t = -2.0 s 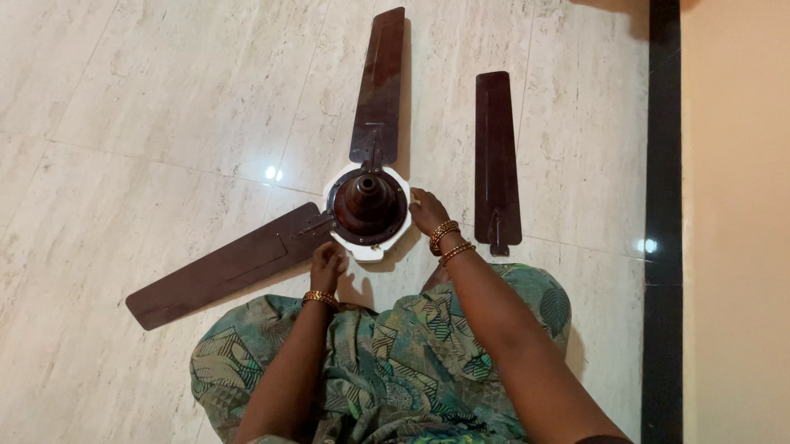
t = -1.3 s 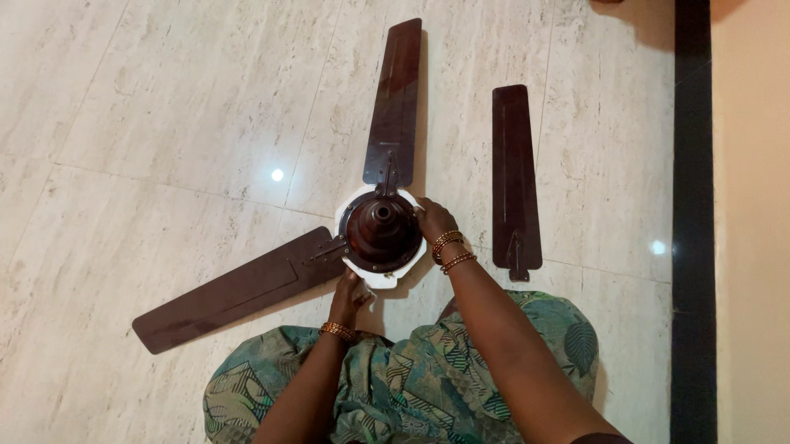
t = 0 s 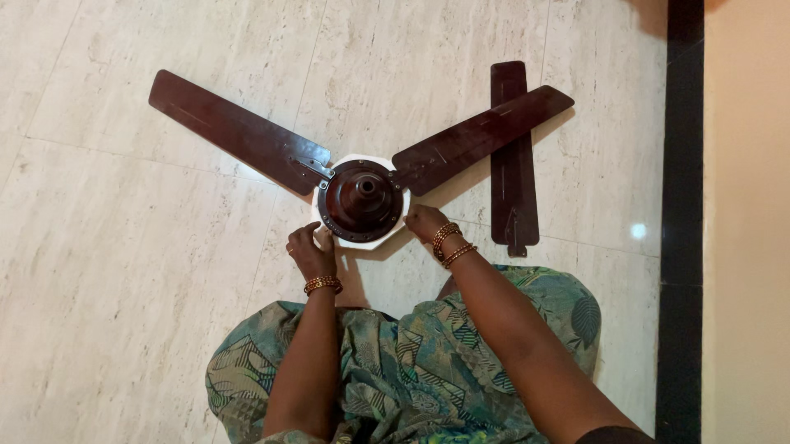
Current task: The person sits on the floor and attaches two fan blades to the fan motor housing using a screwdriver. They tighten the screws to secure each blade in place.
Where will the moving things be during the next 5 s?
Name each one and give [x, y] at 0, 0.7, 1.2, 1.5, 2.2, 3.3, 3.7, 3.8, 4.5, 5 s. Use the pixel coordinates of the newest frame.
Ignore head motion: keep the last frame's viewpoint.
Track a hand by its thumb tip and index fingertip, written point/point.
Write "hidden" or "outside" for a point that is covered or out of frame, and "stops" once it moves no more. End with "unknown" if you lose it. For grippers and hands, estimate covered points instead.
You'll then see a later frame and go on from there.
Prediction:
dark brown fan blade: [513, 160] [513, 160] [513, 160] [513, 160] [515, 151] [552, 193] [557, 190] [558, 192] [575, 216] [632, 247]
left hand: [329, 235]/[317, 224] [329, 235]/[323, 225] [309, 232]/[308, 233] [299, 235]/[304, 236] [324, 234]/[324, 239] [333, 234]/[322, 229] [332, 232]/[317, 228] [333, 233]/[317, 228] [334, 232]/[319, 225] [329, 231]/[325, 221]
right hand: [404, 218]/[411, 225] [404, 216]/[409, 221] [448, 203]/[452, 209] [497, 207]/[526, 185] [490, 217]/[534, 183] [560, 276]/[574, 264] [569, 296]/[577, 293] [569, 289]/[575, 286] [598, 298]/[588, 292] [685, 349]/[677, 347]

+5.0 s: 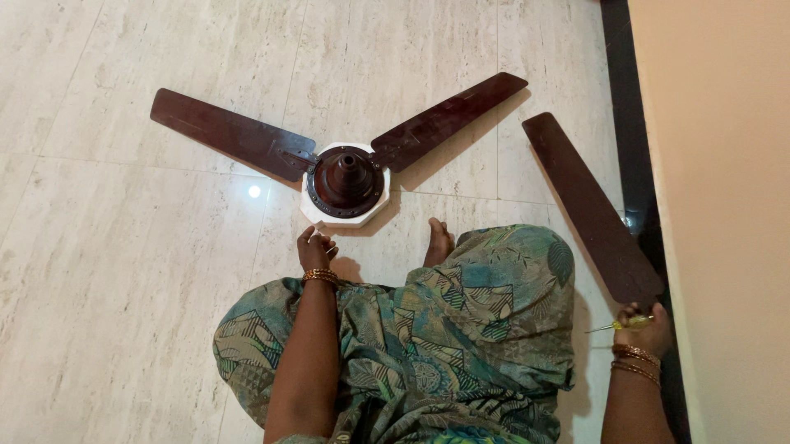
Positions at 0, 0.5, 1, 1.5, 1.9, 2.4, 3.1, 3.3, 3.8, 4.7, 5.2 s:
brown ceiling fan motor with two blades and white foam base: [346, 180] [346, 180] [346, 180] [346, 180] [342, 184] [340, 187] [375, 183] [373, 177] [380, 171] [374, 152] [370, 158]
dark brown fan blade: [591, 210] [484, 142] [308, 200] [220, 235] [235, 216] [242, 222] [282, 185] [280, 193] [214, 226] [223, 235] [221, 228]
small yellow screwdriver: [623, 323] [589, 257] [481, 195] [360, 161] [358, 158] [356, 155] [392, 177] [403, 183] [432, 201] [403, 193] hidden
left hand: [317, 236]/[313, 228] [339, 230]/[330, 215] [259, 250]/[286, 242] [198, 261]/[217, 252] [229, 246]/[256, 234] [246, 238]/[277, 236] [279, 204]/[303, 191] [273, 211]/[303, 207] [216, 243]/[250, 235] [228, 247]/[251, 245] [227, 237]/[251, 242]
right hand: [663, 304]/[656, 304] [625, 221]/[616, 225] [479, 149]/[472, 160] [360, 165]/[359, 163] [367, 150]/[367, 142] [354, 155]/[363, 157] [408, 164]/[418, 171] [411, 182]/[418, 176] [385, 222]/[374, 194] [359, 184]/[356, 166] [356, 210]/[361, 200]

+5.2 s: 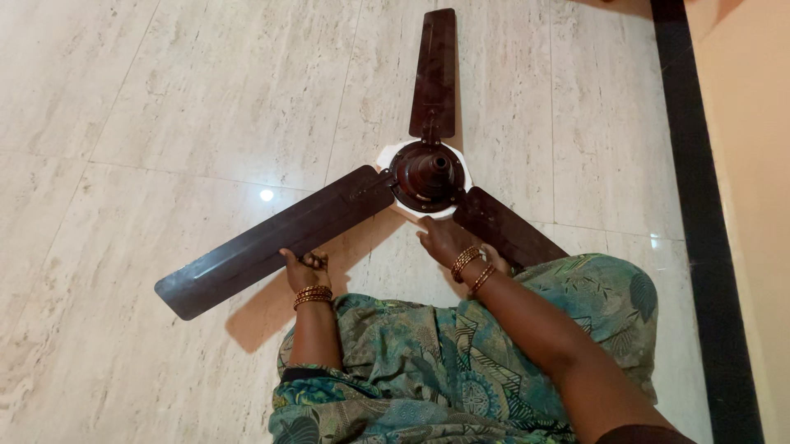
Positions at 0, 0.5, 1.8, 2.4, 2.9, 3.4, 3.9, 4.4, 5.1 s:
dark brown fan blade: [276, 243] [276, 243] [274, 257] [286, 238] [282, 242] [284, 240] [292, 242] [292, 237] [286, 238]
small yellow screwdriver: hidden hidden hidden [455, 256] [432, 235] [412, 218] [409, 217] [425, 252] [414, 249]
left hand: [279, 251]/[301, 257] [276, 249]/[298, 254] [271, 264]/[292, 270] [279, 251]/[298, 253] [280, 260]/[297, 258] [289, 250]/[303, 253] [308, 252]/[322, 257] [307, 245]/[315, 242] [306, 245]/[315, 252]
right hand: [414, 234]/[418, 223] [356, 441]/[360, 426] outside [397, 258]/[391, 229] [380, 226]/[365, 204] [374, 227]/[365, 209] [372, 225]/[359, 203] [384, 268]/[383, 257] [343, 247]/[332, 249]

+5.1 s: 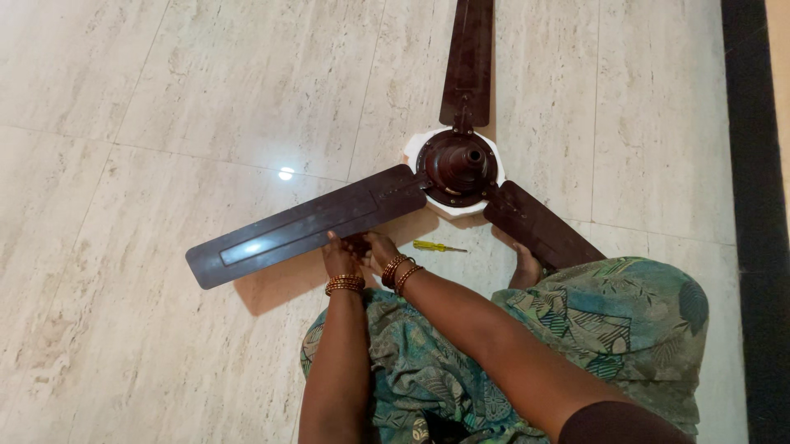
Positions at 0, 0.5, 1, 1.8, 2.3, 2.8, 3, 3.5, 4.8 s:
dark brown fan blade: [309, 226] [317, 228] [324, 234] [319, 228] [325, 204] stops
left hand: [329, 232]/[338, 239] [331, 232]/[336, 231] [376, 244]/[351, 217] [371, 242]/[355, 206] [448, 275]/[448, 243] [502, 303]/[496, 299] [513, 318]/[501, 315] [475, 300]/[465, 286] [477, 326]/[456, 317]
right hand: [366, 234]/[355, 236] [396, 209]/[392, 219] [395, 212]/[389, 221] [457, 241]/[449, 237] [708, 260]/[702, 255] [666, 267]/[655, 253] [653, 264]/[639, 249] [649, 278]/[632, 263] [657, 361]/[654, 345]

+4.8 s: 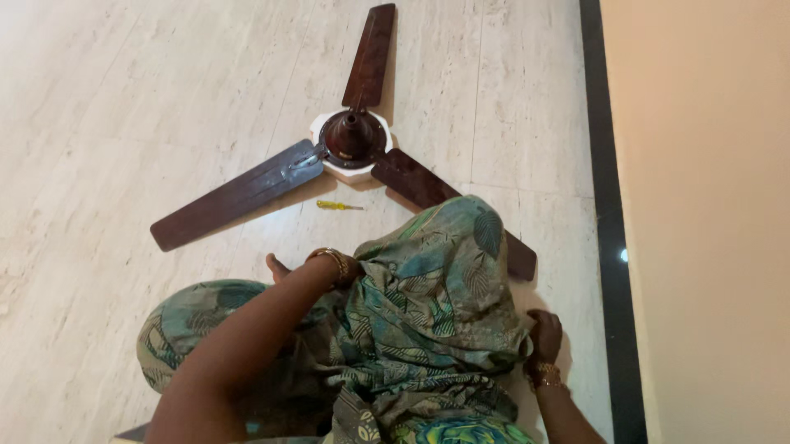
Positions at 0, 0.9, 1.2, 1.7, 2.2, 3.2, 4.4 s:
brown ceiling fan motor with two blades and white foam base: [353, 138] [353, 138] [353, 140] [358, 145] [373, 152] [393, 148] [393, 148]
dark brown fan blade: [239, 194] [239, 194] [239, 194] [239, 194] [239, 194] [259, 189] [250, 176]
left hand: [365, 284]/[353, 281] [310, 201]/[311, 192] [330, 181]/[331, 179] [336, 172]/[343, 176] [349, 176]/[355, 178] [303, 209]/[302, 158] [309, 201]/[310, 145]
right hand: [531, 319]/[530, 305] [371, 119]/[365, 124] [381, 116]/[390, 125] [376, 127]/[390, 126] [397, 137]/[411, 140] [436, 142]/[431, 138] [402, 218]/[408, 222]

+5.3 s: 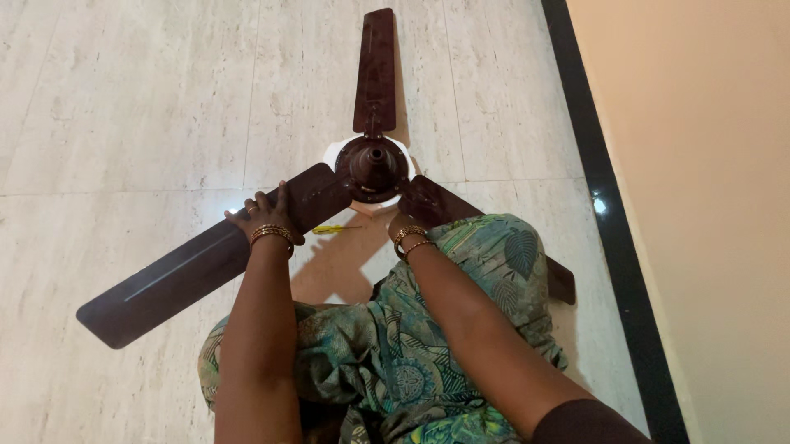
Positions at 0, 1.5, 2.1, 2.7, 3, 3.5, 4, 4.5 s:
dark brown fan blade: [216, 253] [228, 247] stops
right hand: [391, 222]/[397, 220] [368, 213]/[365, 214] [354, 200]/[354, 197] [350, 193]/[353, 191] [351, 191]/[351, 186] [345, 192]/[345, 188] stops

